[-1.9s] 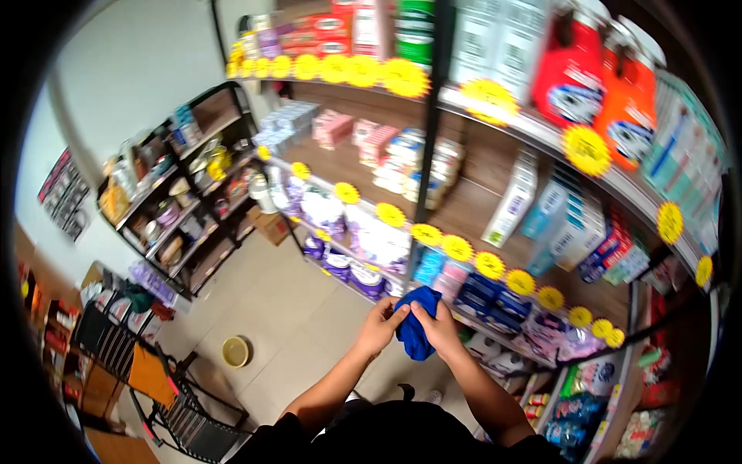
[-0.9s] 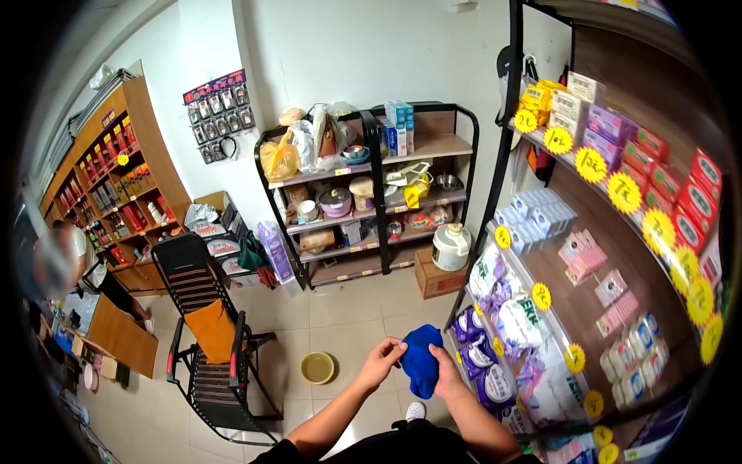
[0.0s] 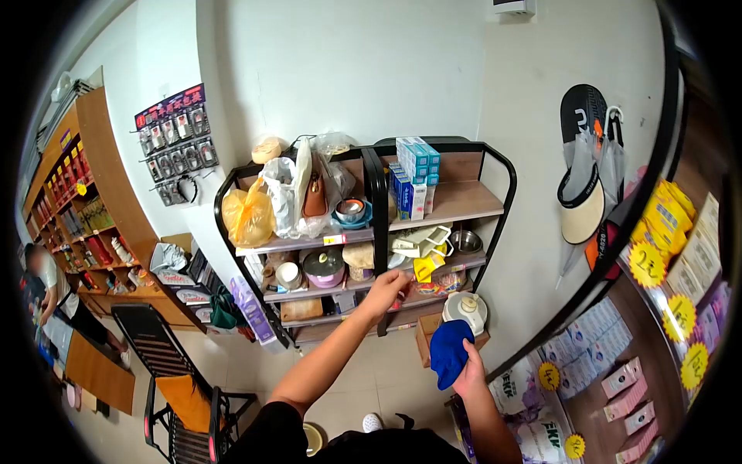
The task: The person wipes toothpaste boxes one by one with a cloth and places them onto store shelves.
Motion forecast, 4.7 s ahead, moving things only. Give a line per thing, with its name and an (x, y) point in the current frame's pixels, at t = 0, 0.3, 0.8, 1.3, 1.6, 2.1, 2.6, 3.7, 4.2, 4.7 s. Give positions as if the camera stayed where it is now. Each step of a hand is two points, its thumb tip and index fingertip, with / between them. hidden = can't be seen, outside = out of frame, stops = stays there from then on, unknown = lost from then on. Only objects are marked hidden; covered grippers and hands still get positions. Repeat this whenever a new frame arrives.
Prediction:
blue cloth: (449, 351) (441, 301) (443, 239) (439, 221) (433, 201) (393, 187) (361, 200) (354, 203) (366, 358) (340, 436)
light blue and white toothpaste box: (412, 151) (412, 151) (412, 152) (405, 157) (391, 158) (376, 175) (344, 197) (360, 259) (367, 307) (346, 362)
left hand: (409, 274)/(407, 285) (409, 194)/(411, 202) (413, 150)/(408, 158) (409, 151)/(411, 157) (399, 153)/(404, 158) (381, 169)/(390, 175) (342, 191)/(357, 194) (347, 277)/(351, 251) (335, 348)/(359, 311) (325, 388)/(338, 360)
right hand: (465, 340)/(450, 334) (457, 288)/(445, 285) (452, 228)/(445, 228) (446, 211)/(438, 213) (447, 195)/(434, 192) (391, 198)/(396, 184) (357, 210)/(362, 198) (363, 211)/(361, 196) (377, 371)/(369, 357) (352, 445)/(345, 439)

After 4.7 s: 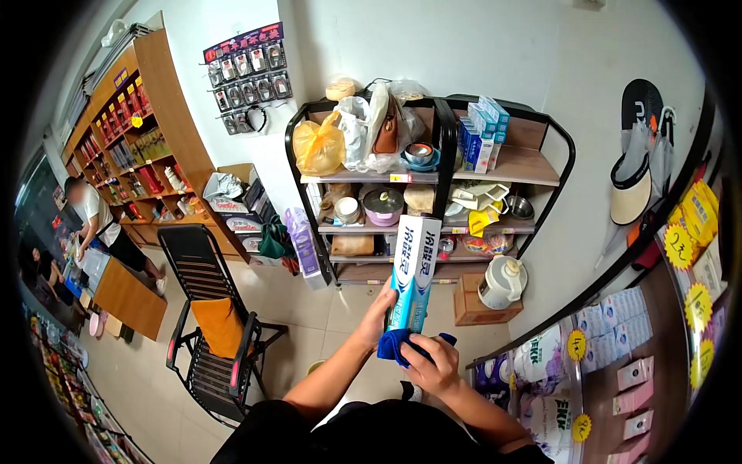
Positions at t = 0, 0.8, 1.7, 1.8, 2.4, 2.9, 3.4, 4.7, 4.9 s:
blue cloth: (397, 346) (302, 367) outside outside outside outside hidden hidden hidden
light blue and white toothpaste box: (412, 276) (326, 378) outside outside outside outside outside hidden hidden
left hand: (394, 293)/(407, 271) (308, 373)/(339, 356) outside outside outside outside outside unknown
right hand: (403, 359)/(403, 346) (322, 389)/(308, 374) outside outside outside outside unknown

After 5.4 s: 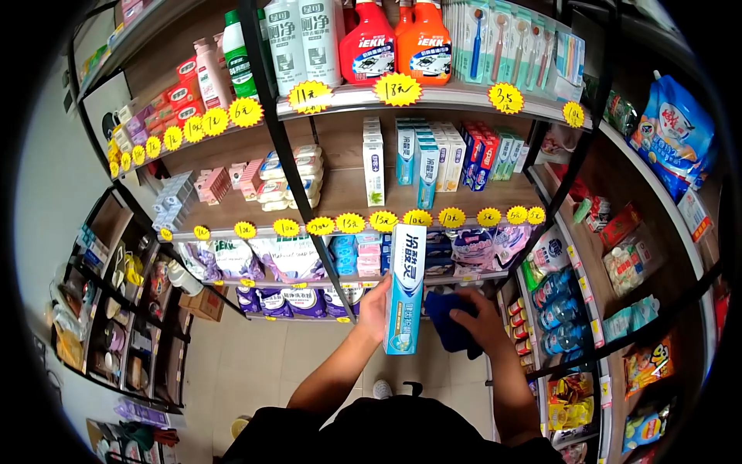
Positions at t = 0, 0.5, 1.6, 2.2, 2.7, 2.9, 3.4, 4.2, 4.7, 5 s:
blue cloth: (450, 322) (434, 292) (457, 258) (446, 253) (455, 249) (441, 252) (338, 298) (187, 373) (133, 325) (125, 300)
light blue and white toothpaste box: (405, 289) (414, 236) (408, 155) (407, 158) (407, 159) (407, 159) (407, 159) hidden hidden hidden
left hand: (384, 276)/(416, 271) (412, 245)/(410, 220) (406, 170)/(397, 156) (404, 173)/(396, 153) (406, 191)/(393, 173) (409, 227)/(401, 220) (333, 297)/(329, 296) (184, 384)/(192, 380) (129, 327)/(132, 327) (120, 306)/(124, 306)
right hand: (458, 305)/(461, 290) (422, 273)/(421, 264) (448, 241)/(445, 238) (436, 236)/(434, 235) (447, 237)/(443, 234) (440, 239)/(435, 238) (348, 300)/(337, 281) (181, 364)/(178, 357) (131, 323)/(133, 324) (120, 295)/(121, 296)

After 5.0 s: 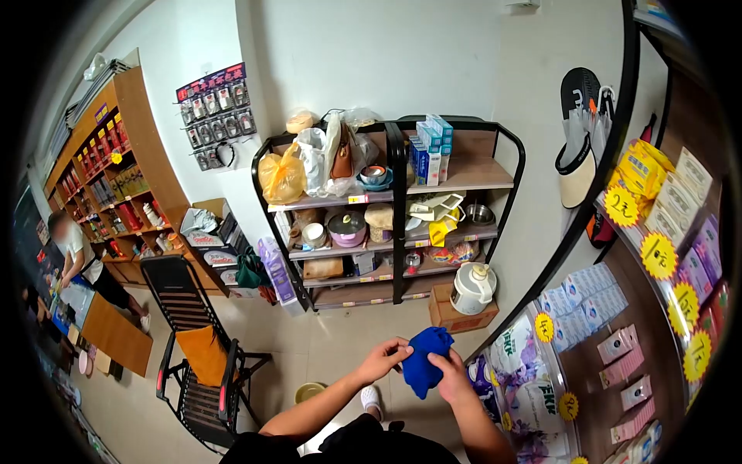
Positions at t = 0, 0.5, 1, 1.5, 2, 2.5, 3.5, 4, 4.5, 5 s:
blue cloth: (425, 360) (433, 252) (445, 208) (452, 190) (449, 157) (388, 173) (284, 292) (247, 323) (217, 368) (293, 463)
light blue and white toothpaste box: (441, 124) (441, 124) (440, 125) (437, 128) (418, 129) (378, 173) (269, 292) (247, 333) (261, 376) outside
left hand: (408, 349)/(412, 349) (418, 181)/(418, 192) (443, 130)/(435, 131) (450, 124)/(430, 125) (422, 124)/(417, 123) (376, 170)/(371, 169) (268, 294)/(262, 290) (245, 342)/(243, 338) (256, 382)/(252, 382) outside
right hand: (431, 356)/(427, 343) (444, 245)/(436, 240) (454, 203)/(445, 200) (459, 183)/(452, 183) (459, 153)/(450, 150) (392, 184)/(388, 170) (295, 298)/(283, 288) (260, 319)/(247, 321) (232, 359)/(218, 364) (298, 451)/outside

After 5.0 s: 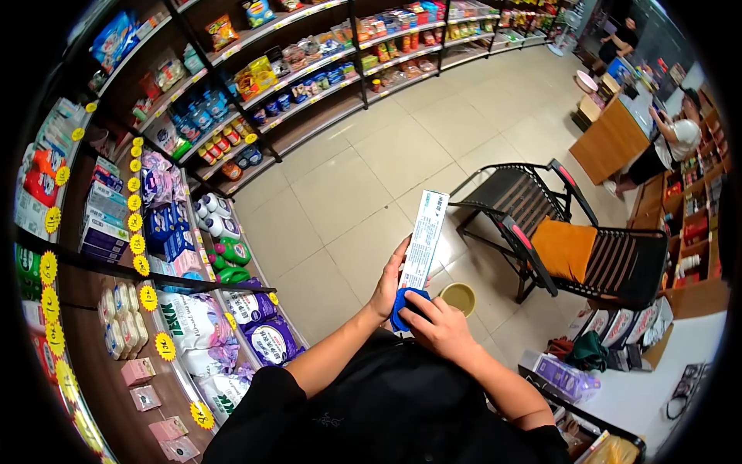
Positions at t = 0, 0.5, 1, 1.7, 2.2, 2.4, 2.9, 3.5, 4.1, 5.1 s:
blue cloth: (407, 309) (324, 233) (295, 146) (267, 134) (213, 135) (215, 153) (183, 98) (178, 99) (157, 135) (154, 161)
light blue and white toothpaste box: (422, 249) (323, 214) (306, 161) (266, 129) (216, 140) (205, 147) (193, 126) (187, 128) (138, 159) (125, 178)
left hand: (395, 256)/(412, 235) (301, 236)/(317, 212) (307, 171)/(303, 167) (253, 140)/(261, 136) (206, 144)/(212, 146) (207, 142)/(204, 149) (200, 123)/(187, 124) (195, 126)/(180, 126) (128, 161)/(134, 159) (132, 173)/(119, 185)
right hand: (414, 326)/(402, 312) (341, 251)/(321, 234) (312, 155)/(297, 145) (282, 138)/(267, 131) (225, 136)/(214, 133) (228, 149)/(218, 150) (193, 97)/(181, 97) (188, 97)/(176, 98) (163, 132)/(153, 136) (145, 171)/(144, 179)

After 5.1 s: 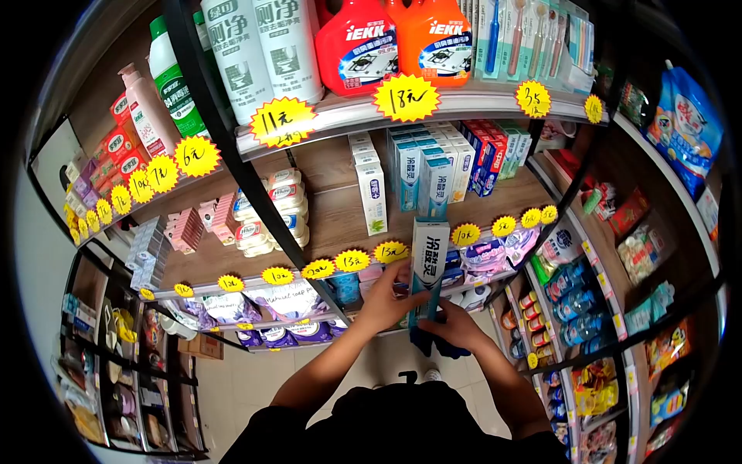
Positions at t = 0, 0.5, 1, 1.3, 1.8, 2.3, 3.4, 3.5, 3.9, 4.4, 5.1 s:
blue cloth: (438, 340) (471, 300) (467, 314) (465, 315) (463, 311) (468, 312) (258, 434) (235, 439) (165, 422) (107, 381) (89, 372)
light blue and white toothpaste box: (427, 270) (415, 198) (411, 191) (410, 187) (411, 182) (410, 183) hidden hidden hidden hidden hidden
left hand: (422, 297)/(411, 261) (419, 218)/(404, 194) (414, 206)/(399, 187) (412, 202)/(400, 181) (412, 199)/(398, 176) (415, 202)/(394, 180) (245, 431)/(245, 428) (226, 437)/(225, 433) (158, 427)/(160, 423) (102, 384)/(102, 380) (90, 376)/(87, 373)
right hand: (420, 327)/(422, 307) (462, 286)/(458, 262) (457, 302)/(452, 274) (452, 304)/(444, 282) (449, 301)/(438, 283) (453, 302)/(443, 286) (257, 433)/(255, 421) (237, 441)/(237, 429) (173, 418)/(167, 409) (114, 375)/(109, 367) (81, 358)/(86, 359)

